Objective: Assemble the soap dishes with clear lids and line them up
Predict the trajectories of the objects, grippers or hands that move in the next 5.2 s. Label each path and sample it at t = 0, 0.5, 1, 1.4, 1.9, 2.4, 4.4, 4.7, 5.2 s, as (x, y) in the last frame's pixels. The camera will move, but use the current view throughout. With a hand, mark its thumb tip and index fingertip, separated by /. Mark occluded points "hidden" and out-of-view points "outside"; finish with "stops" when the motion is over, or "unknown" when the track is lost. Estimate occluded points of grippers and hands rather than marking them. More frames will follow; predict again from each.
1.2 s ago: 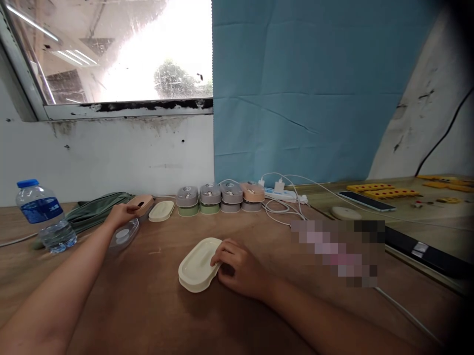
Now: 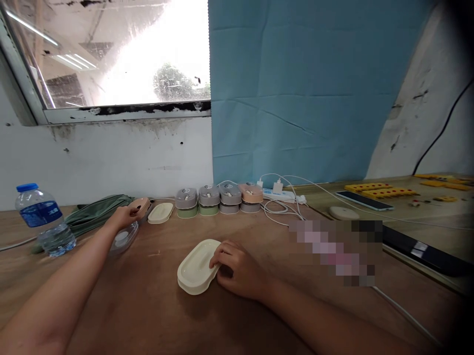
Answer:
cream soap dish tray: (199, 266) (199, 267) (199, 266) (199, 264) (175, 235) (165, 206) (159, 211) stops
left hand: (139, 217)/(140, 211) (138, 215)/(141, 210) (138, 216)/(141, 209) (179, 262)/(192, 261) (172, 253)/(175, 250) (165, 213)/(166, 212) (144, 206)/(131, 201) (174, 198)/(168, 187) (189, 202)/(181, 190)

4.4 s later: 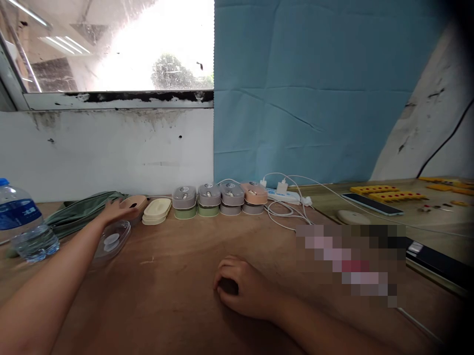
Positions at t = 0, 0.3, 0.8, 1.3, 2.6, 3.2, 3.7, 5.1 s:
grey slotted soap dish shell: (184, 199) (184, 199) (183, 197) (192, 259) (190, 272) (196, 282) stops
clear soap dish lid: (184, 192) (184, 192) (183, 191) (189, 250) (187, 262) (168, 262) (161, 245) (91, 245)
left hand: (137, 205)/(123, 199) (171, 198)/(164, 185) (187, 203)/(179, 189) (194, 284)/(193, 246) (184, 297)/(186, 261) (180, 268)/(179, 248) (155, 240)/(145, 245) (120, 242)/(119, 237)
right hand: (224, 288)/(216, 292) (224, 288)/(216, 292) (224, 291)/(215, 291) (231, 262)/(221, 245) (225, 286)/(204, 283) (224, 286)/(206, 287) stops

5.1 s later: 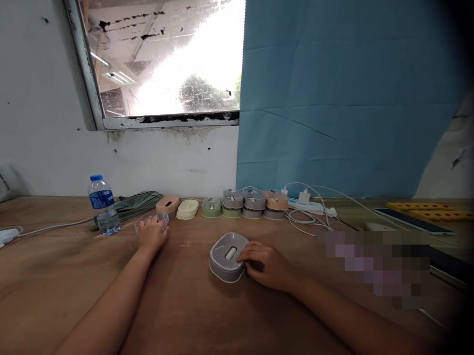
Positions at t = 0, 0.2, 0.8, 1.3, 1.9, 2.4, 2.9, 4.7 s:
grey slotted soap dish shell: (228, 257) (228, 257) (228, 258) (228, 258) (231, 257) (229, 251) (224, 240) (172, 199)
cream soap dish tray: hidden hidden hidden hidden (230, 280) (229, 273) (229, 262) (231, 256)
left hand: (166, 227)/(164, 224) (163, 230)/(164, 222) (161, 229)/(164, 220) (165, 227)/(162, 217) (228, 289)/(238, 261) (221, 271)/(227, 254) (215, 252)/(221, 241) (181, 199)/(178, 192)
right hand: (250, 264)/(236, 263) (250, 264)/(236, 263) (251, 265)/(237, 263) (251, 264)/(236, 263) (252, 264)/(237, 244) (250, 260)/(239, 237) (251, 262)/(239, 255) (252, 264)/(241, 260)

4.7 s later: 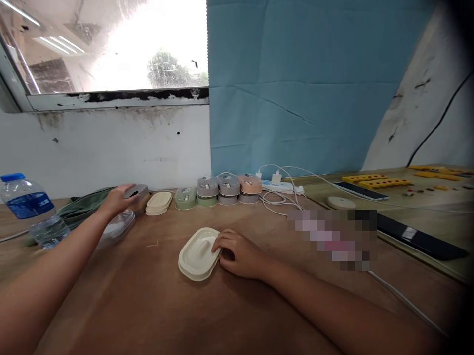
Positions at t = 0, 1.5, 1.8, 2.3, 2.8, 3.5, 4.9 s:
cream soap dish tray: (200, 253) (161, 198) (161, 199) (155, 199) stops
green slotted soap dish shell: (185, 201) (185, 201) (185, 201) (187, 205) (191, 247) (204, 262) (203, 261)
clear soap dish lid: (185, 194) (185, 194) (185, 194) (186, 197) (191, 237) (192, 236) (106, 214)
left hand: (145, 194)/(141, 186) (157, 204)/(158, 206) (164, 204)/(159, 196) (187, 214)/(186, 205) (186, 259)/(180, 241) (183, 241)/(181, 239) (116, 222)/(118, 222)
right hand: (224, 256)/(213, 254) (224, 258)/(218, 257) (224, 258)/(218, 258) (223, 258)/(218, 257) (224, 243)/(235, 258) (230, 241)/(240, 249) (229, 242)/(240, 249)

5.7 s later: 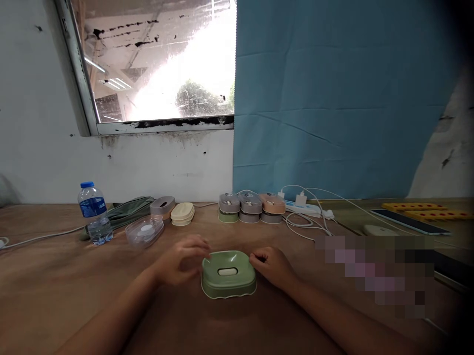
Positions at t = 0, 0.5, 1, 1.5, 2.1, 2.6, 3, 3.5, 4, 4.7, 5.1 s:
green slotted soap dish shell: (228, 274) (223, 257) (219, 248) (221, 259) (198, 235) (173, 235) (172, 232) (172, 236) stops
cream soap dish tray: (228, 295) (226, 267) (219, 261) (222, 268) (235, 273) (232, 277) (230, 276) (234, 274) (194, 204) (186, 208) (183, 208)
left hand: (199, 268)/(210, 255) (213, 272)/(218, 261) (207, 250)/(213, 254) (215, 267)/(217, 267) (198, 237)/(197, 238) (181, 248)/(179, 244) (181, 243)/(180, 235) (229, 310)/(239, 294) (192, 217)/(196, 214) (181, 217)/(185, 211) (220, 214)/(217, 198)
right hand: (252, 256)/(263, 270) (252, 254)/(252, 262) (251, 251)/(244, 251) (251, 254)/(245, 251) (255, 253)/(243, 248) (252, 262)/(243, 264) (251, 264)/(242, 265) (252, 264)/(238, 262) (255, 266)/(246, 259) (255, 268)/(246, 263) (254, 268)/(244, 264)

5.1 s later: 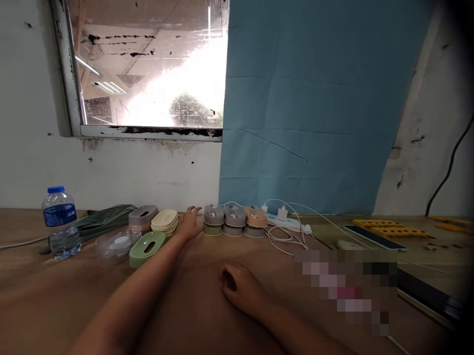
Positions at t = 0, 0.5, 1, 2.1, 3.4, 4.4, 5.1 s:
grey slotted soap dish: (214, 217) (215, 215) (195, 250) (196, 278) stops
clear soap dish lid: (214, 210) (214, 210) (194, 240) (193, 252) (153, 216) (118, 237) (121, 237)
left hand: (203, 225)/(201, 208) (219, 222)/(207, 208) (194, 267)/(182, 244) (184, 255)/(180, 260) (151, 233)/(158, 229) (114, 248)/(121, 242) (128, 251)/(135, 233)
right hand: (232, 285)/(222, 281) (232, 285)/(223, 279) (231, 281)/(224, 275) (226, 289)/(208, 274) (225, 291)/(210, 284) stops

